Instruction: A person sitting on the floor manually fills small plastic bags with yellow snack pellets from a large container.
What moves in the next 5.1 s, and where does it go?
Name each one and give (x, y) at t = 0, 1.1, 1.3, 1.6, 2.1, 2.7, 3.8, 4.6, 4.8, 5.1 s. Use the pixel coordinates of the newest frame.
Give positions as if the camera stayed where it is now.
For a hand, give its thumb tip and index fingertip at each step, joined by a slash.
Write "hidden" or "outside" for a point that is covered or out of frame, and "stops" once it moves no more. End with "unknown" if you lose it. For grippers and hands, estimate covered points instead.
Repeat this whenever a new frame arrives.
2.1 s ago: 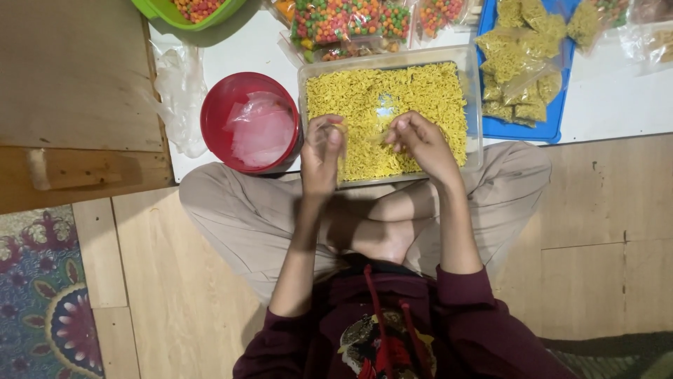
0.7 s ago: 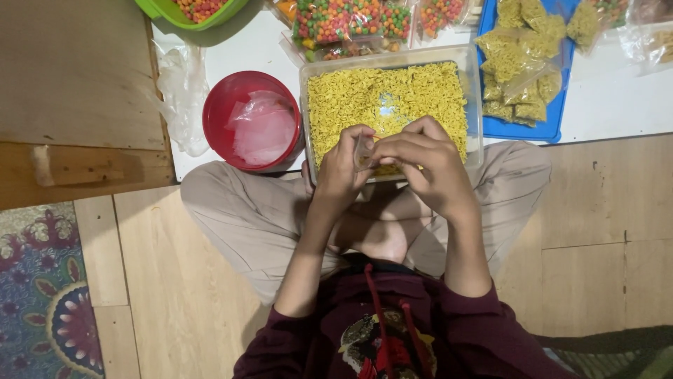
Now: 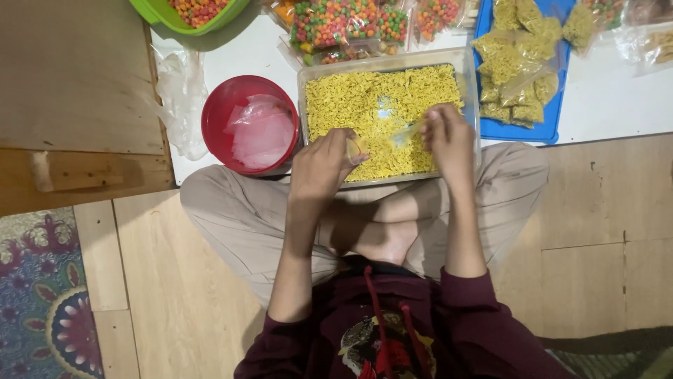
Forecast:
clear plastic spoon: (408, 133) (374, 148) (365, 159) (387, 142) (420, 117) (385, 130) (363, 156) (408, 107) (376, 124) (392, 121)
small clear zip bag: (352, 151) (366, 157) (358, 159) (353, 161) (325, 158) (348, 154) (350, 158) (318, 157) (321, 157) (343, 155)
left hand: (365, 159)/(350, 135) (384, 167)/(364, 133) (382, 164)/(358, 133) (380, 164)/(355, 138) (291, 135)/(309, 121) (369, 160)/(348, 134) (375, 159)/(349, 129) (343, 146)/(317, 122) (347, 147)/(323, 124) (369, 158)/(349, 127)
right hand: (436, 111)/(423, 113) (387, 138)/(377, 137) (379, 156)/(365, 156) (370, 163)/(362, 167) (452, 104)/(441, 105) (417, 113)/(407, 114) (378, 155)/(364, 153) (432, 106)/(424, 103) (394, 123)/(387, 120) (430, 109)/(418, 109)

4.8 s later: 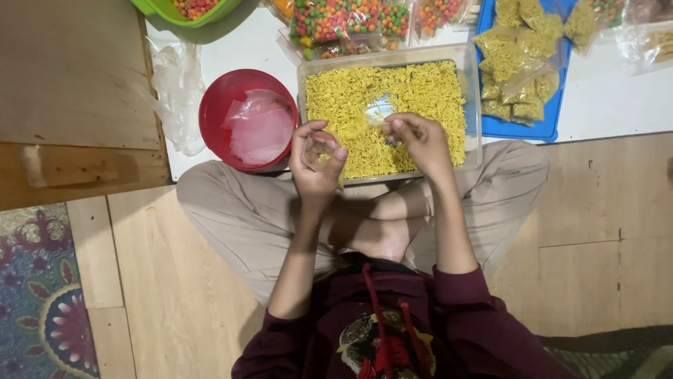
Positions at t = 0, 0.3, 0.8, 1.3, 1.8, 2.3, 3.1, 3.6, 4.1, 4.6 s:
clear plastic spoon: (376, 123) (393, 120) (389, 139) (365, 153) (405, 111) (377, 102) (425, 110) (397, 120) (405, 137) (365, 153)
small clear zip bag: (322, 156) (344, 154) (366, 157) (355, 157) (343, 151) (328, 150) (335, 150) (358, 152) (365, 155) (357, 158)
left hand: (349, 146)/(324, 122) (370, 157)/(351, 126) (380, 167)/(367, 126) (377, 155)/(358, 114) (371, 147)/(343, 119) (348, 129)/(320, 125) (359, 139)/(331, 127) (379, 159)/(366, 138) (383, 160)/(366, 141) (380, 152)/(362, 135)
right hand: (395, 123)/(388, 120) (431, 110)/(419, 109) (428, 114)/(414, 118) (381, 156)/(371, 153) (447, 108)/(430, 110) (394, 105)/(382, 98) (457, 105)/(443, 103) (437, 110)/(425, 111) (448, 114)/(435, 120) (372, 156)/(366, 147)

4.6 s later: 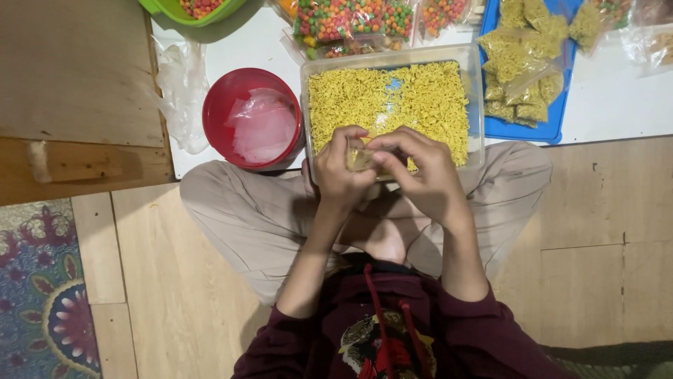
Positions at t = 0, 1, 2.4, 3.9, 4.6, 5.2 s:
clear plastic spoon: (367, 152) (405, 131) (406, 126) (447, 117) (387, 116) (385, 139)
small clear zip bag: (359, 157) (357, 154) (361, 154) (340, 182) (354, 149) (364, 152)
left hand: (382, 151)/(364, 133) (382, 146)/(362, 135) (376, 156)/(359, 141) (313, 173)/(350, 141) (368, 155)/(348, 133) (384, 155)/(357, 131)
right hand: (374, 154)/(368, 146) (436, 129)/(429, 125) (449, 100)/(440, 105) (527, 115)/(500, 115) (410, 110)/(399, 110) (409, 123)/(399, 126)

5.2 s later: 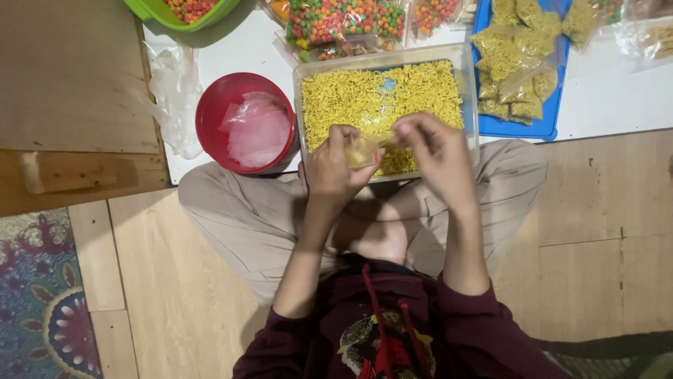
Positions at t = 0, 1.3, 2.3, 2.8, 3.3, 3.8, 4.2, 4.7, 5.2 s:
small clear zip bag: (360, 154) (381, 153) (378, 160) (515, 17) (514, 7) stops
small clear zip bag: hidden hidden hidden hidden hidden hidden (263, 112) (256, 109) (376, 140)
left hand: (380, 156)/(353, 133) (368, 142)/(371, 142) (374, 145)/(375, 154) (355, 134)/(357, 114) (279, 132)/(260, 117) (272, 137)/(254, 113) (279, 137)/(262, 124) (249, 123)/(246, 114) (360, 142)/(370, 147)
right hand: (404, 125)/(394, 127) (394, 132)/(393, 129) (385, 144)/(385, 143) (491, 103)/(491, 94) (407, 152)/(388, 145) (387, 138)/(381, 138) (399, 129)/(396, 124) (405, 122)/(402, 116) (401, 140)/(396, 134)

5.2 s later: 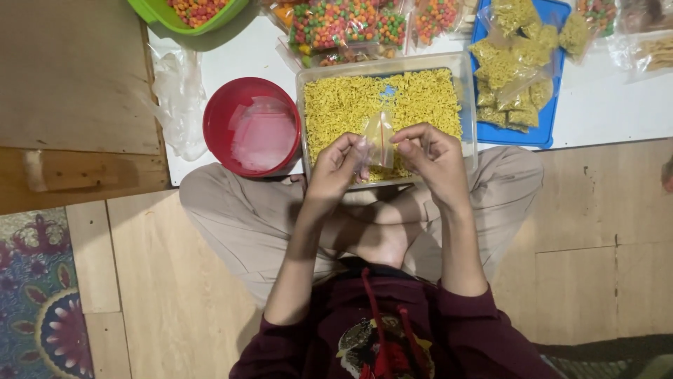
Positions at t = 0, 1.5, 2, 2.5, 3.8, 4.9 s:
clear plastic spoon: hidden hidden (412, 128) (397, 94) (394, 135) (434, 107)
small clear zip bag: (376, 142) (375, 152) (352, 147) (335, 138) (378, 149) (333, 142)
left hand: (361, 144)/(371, 149) (388, 159)/(380, 120) (369, 149)/(341, 106) (358, 139)/(332, 119) (392, 153)/(382, 115) (346, 144)/(327, 105)
right hand: (401, 143)/(396, 137) (385, 164)/(389, 156) (422, 125)/(422, 127) (412, 94)/(410, 89) (419, 111)/(409, 116) (466, 104)/(455, 100)

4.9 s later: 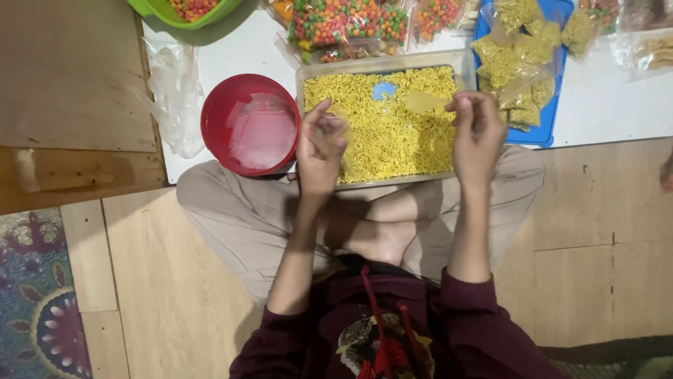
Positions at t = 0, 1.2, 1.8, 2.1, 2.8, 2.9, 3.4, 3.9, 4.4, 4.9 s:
clear plastic spoon: (434, 103) (388, 135) (375, 151) (376, 140) (370, 130) (377, 123) (406, 122) (369, 149) (361, 161) (410, 114)
small clear zip bag: (332, 138) (376, 149) (368, 154) (360, 149) (324, 152) (321, 151) (356, 152) (365, 155) (354, 158) (320, 151)
left hand: (346, 139)/(326, 100) (388, 157)/(374, 115) (390, 160)/(368, 118) (383, 156)/(351, 111) (307, 142)/(312, 105) (316, 140)/(312, 103) (375, 161)/(360, 123) (393, 151)/(366, 108) (388, 161)/(348, 113) (350, 145)/(323, 110)
right hand: (467, 99)/(455, 96) (413, 117)/(401, 119) (383, 153)/(375, 156) (406, 136)/(390, 134) (393, 121)/(383, 119) (406, 115)/(393, 114) (448, 107)/(438, 107) (379, 146)/(368, 143) (370, 166)/(364, 158) (441, 99)/(433, 101)

